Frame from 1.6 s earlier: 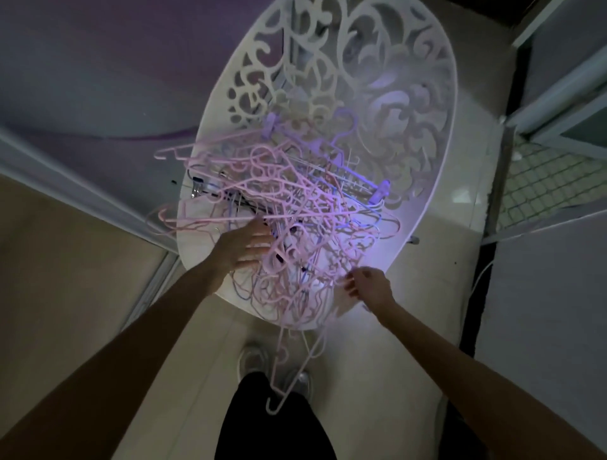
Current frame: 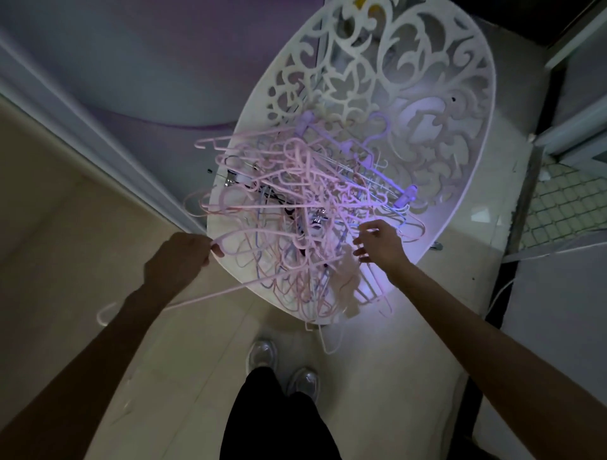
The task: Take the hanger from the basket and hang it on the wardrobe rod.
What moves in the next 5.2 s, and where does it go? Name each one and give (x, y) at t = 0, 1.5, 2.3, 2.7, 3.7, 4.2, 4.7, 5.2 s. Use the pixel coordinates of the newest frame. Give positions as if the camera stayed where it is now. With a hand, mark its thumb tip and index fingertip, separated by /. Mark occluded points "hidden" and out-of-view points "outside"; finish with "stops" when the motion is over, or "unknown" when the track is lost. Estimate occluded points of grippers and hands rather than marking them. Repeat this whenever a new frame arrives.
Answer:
light pink plastic hanger: (223, 270) (244, 272) (247, 279) (254, 275) (402, 315) (401, 293) (400, 302) (404, 294)
left hand: (206, 249)/(215, 259) (218, 252)/(221, 272) (248, 243)/(252, 263) (253, 240)/(253, 256) (368, 293)/(379, 283) (350, 217)/(338, 231) (328, 242)/(317, 254) (325, 247)/(319, 256)
right hand: (360, 234)/(358, 235) (333, 245)/(330, 245) (328, 254)/(330, 248) (337, 252)/(337, 251) (362, 292)/(357, 266) (399, 336)/(390, 254) (403, 341)/(408, 264) (407, 329)/(406, 257)

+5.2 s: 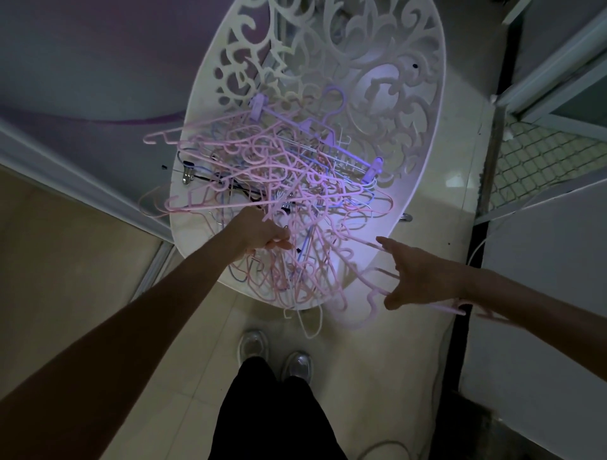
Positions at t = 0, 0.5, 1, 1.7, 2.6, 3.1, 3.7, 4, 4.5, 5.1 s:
light pink plastic hanger: (375, 270) (438, 255) (423, 241) (358, 183) (238, 155) (265, 171) (264, 159) (252, 145) (229, 173) (242, 194)
light pink plastic hanger: hidden hidden hidden hidden hidden (334, 239) (335, 240) (331, 240) (327, 229) (330, 226)
left hand: (290, 233)/(285, 244) (284, 227)/(278, 241) (264, 215)/(263, 222) (336, 89)/(325, 136) (263, 130)/(257, 147) (304, 171)/(301, 165) (302, 160)/(297, 171) (289, 135)/(289, 140) (241, 169)/(237, 171) (263, 199)/(243, 199)
right hand: (380, 305)/(374, 233) (463, 293)/(417, 237) (406, 261)/(367, 210) (331, 237)/(349, 150) (276, 186)/(296, 202) (307, 186)/(323, 199) (314, 185)/(345, 189) (323, 184)/(350, 190) (307, 179)/(337, 172) (311, 180)/(319, 185)

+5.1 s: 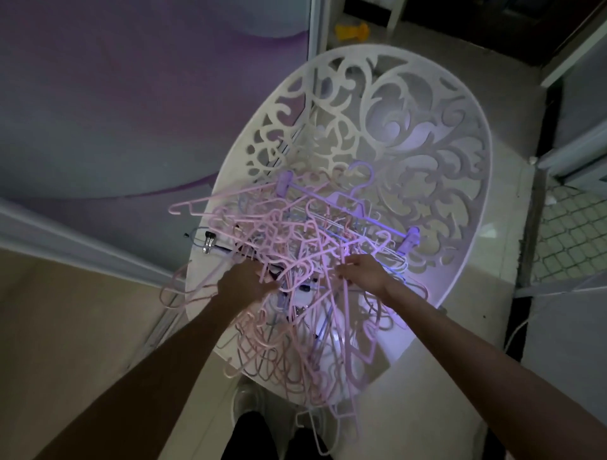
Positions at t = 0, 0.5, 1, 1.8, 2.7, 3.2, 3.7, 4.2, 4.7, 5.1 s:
light pink plastic hanger: (261, 275) (254, 318) (244, 322) (189, 259) (238, 255) (232, 262) (146, 332) outside hidden hidden
light pink plastic hanger: hidden hidden hidden (250, 275) (262, 295) (232, 301) (89, 377) hidden hidden hidden
light pink plastic hanger: (353, 318) (347, 332) (329, 356) (329, 356) (329, 356) (329, 356) (329, 356) (329, 356) hidden hidden
pale lilac-pink plastic hanger: hidden hidden hidden (326, 259) (340, 246) (371, 261) (395, 283) outside hidden hidden
left hand: (282, 284)/(262, 278) (287, 295)/(285, 294) (279, 296)/(281, 305) (291, 250)/(290, 244) (283, 244)/(284, 254) (284, 259)/(275, 261) (240, 257)/(248, 267) unknown
right hand: (335, 268)/(343, 277) (338, 263)/(343, 278) (345, 318)/(351, 332) (377, 272)/(377, 268) (387, 238)/(392, 230) (408, 255)/(410, 260) (415, 290)/(418, 287) unknown

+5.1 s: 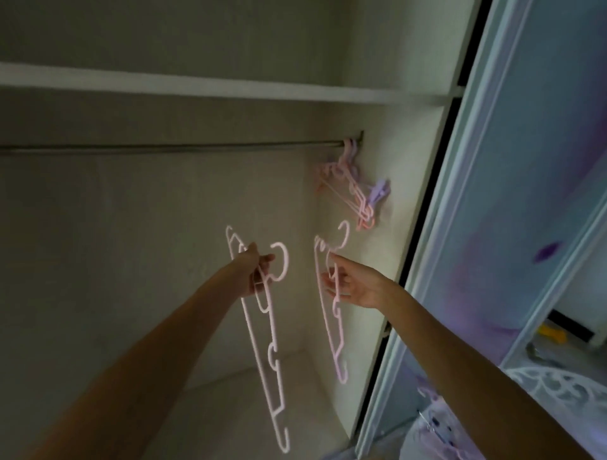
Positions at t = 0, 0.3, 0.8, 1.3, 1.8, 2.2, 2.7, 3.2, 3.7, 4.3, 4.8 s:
light pink plastic hanger: (261, 318) (284, 244) (292, 219) (298, 210) (312, 192) (333, 174) (326, 181) (313, 184) (342, 180) (340, 170) hidden
light pink plastic hanger: (330, 299) (353, 210) (336, 163) (339, 166) (343, 145) (343, 145) (343, 145) (340, 164) (349, 170) (345, 169) hidden
left hand: (254, 243)/(273, 261) (259, 192)/(265, 201) (267, 176)/(279, 178) (265, 172)/(275, 172) (276, 168)/(286, 163) (300, 153)/(308, 167) (294, 156)/(291, 131) (296, 151)/(290, 131) (297, 157)/(289, 131) (342, 239)/(347, 236) (482, 367)/(473, 370)
right hand: (328, 258)/(328, 273) (334, 187)/(334, 196) (328, 156)/(328, 159) (326, 175)/(331, 179) (315, 162)/(315, 177) (335, 156)/(331, 166) (324, 165)/(326, 171) (316, 155)/(315, 134) (337, 150)/(337, 129) (395, 238)/(386, 236) (602, 454)/(583, 446)

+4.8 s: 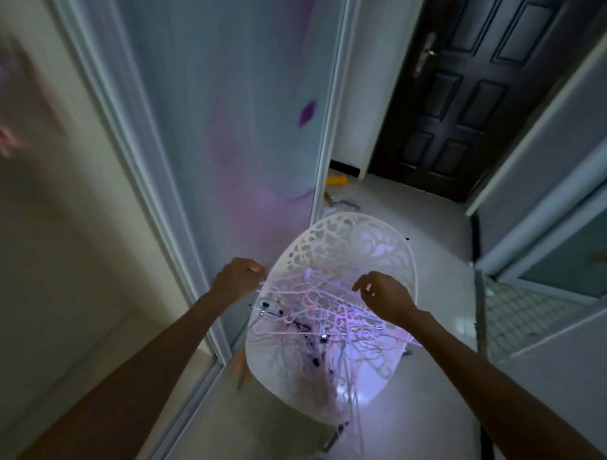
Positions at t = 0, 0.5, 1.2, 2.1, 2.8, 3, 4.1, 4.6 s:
light pink plastic hanger: (349, 379) (349, 379) (349, 379) (348, 385) (378, 352) (386, 323) (298, 317) (281, 331)
light pink plastic hanger: (308, 324) (308, 324) (308, 324) (308, 324) (308, 324) (308, 324) (323, 329) (314, 325)
left hand: (267, 275)/(266, 277) (282, 317)/(269, 301) (287, 319)/(280, 324) (287, 324)/(285, 309) (302, 347)/(292, 351) (303, 318)/(294, 304) (294, 304)/(294, 303) (274, 309)/(270, 311)
right hand: (363, 290)/(353, 291) (362, 325)/(358, 321) (315, 335)/(324, 303) (336, 367)/(362, 344) (358, 344)/(367, 316) (380, 322)/(378, 293) (329, 319)/(334, 327) (300, 314)/(312, 333)

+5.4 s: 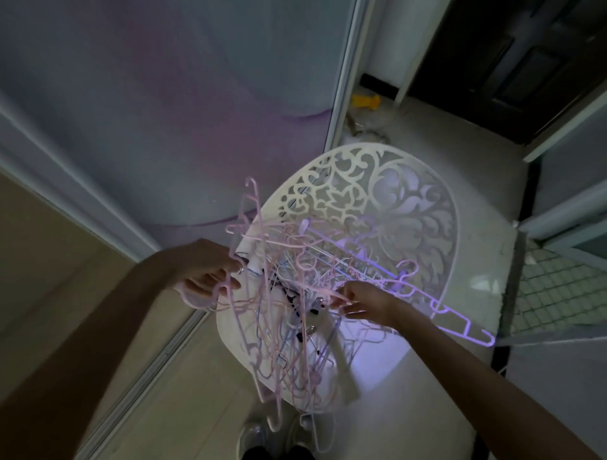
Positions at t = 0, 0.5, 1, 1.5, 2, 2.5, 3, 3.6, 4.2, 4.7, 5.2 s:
light pink plastic hanger: (249, 299) (285, 316) (287, 332) (277, 339) outside hidden hidden hidden hidden hidden hidden
light pink plastic hanger: (308, 280) (363, 299) (386, 322) (406, 312) (166, 438) hidden hidden hidden hidden hidden hidden
left hand: (236, 267)/(242, 268) (267, 306)/(269, 311) (271, 316)/(273, 316) (257, 329)/(261, 334) outside unknown
right hand: (341, 291)/(335, 299) (401, 311)/(388, 310) (455, 313)/(449, 320) (516, 304)/(463, 300) outside unknown

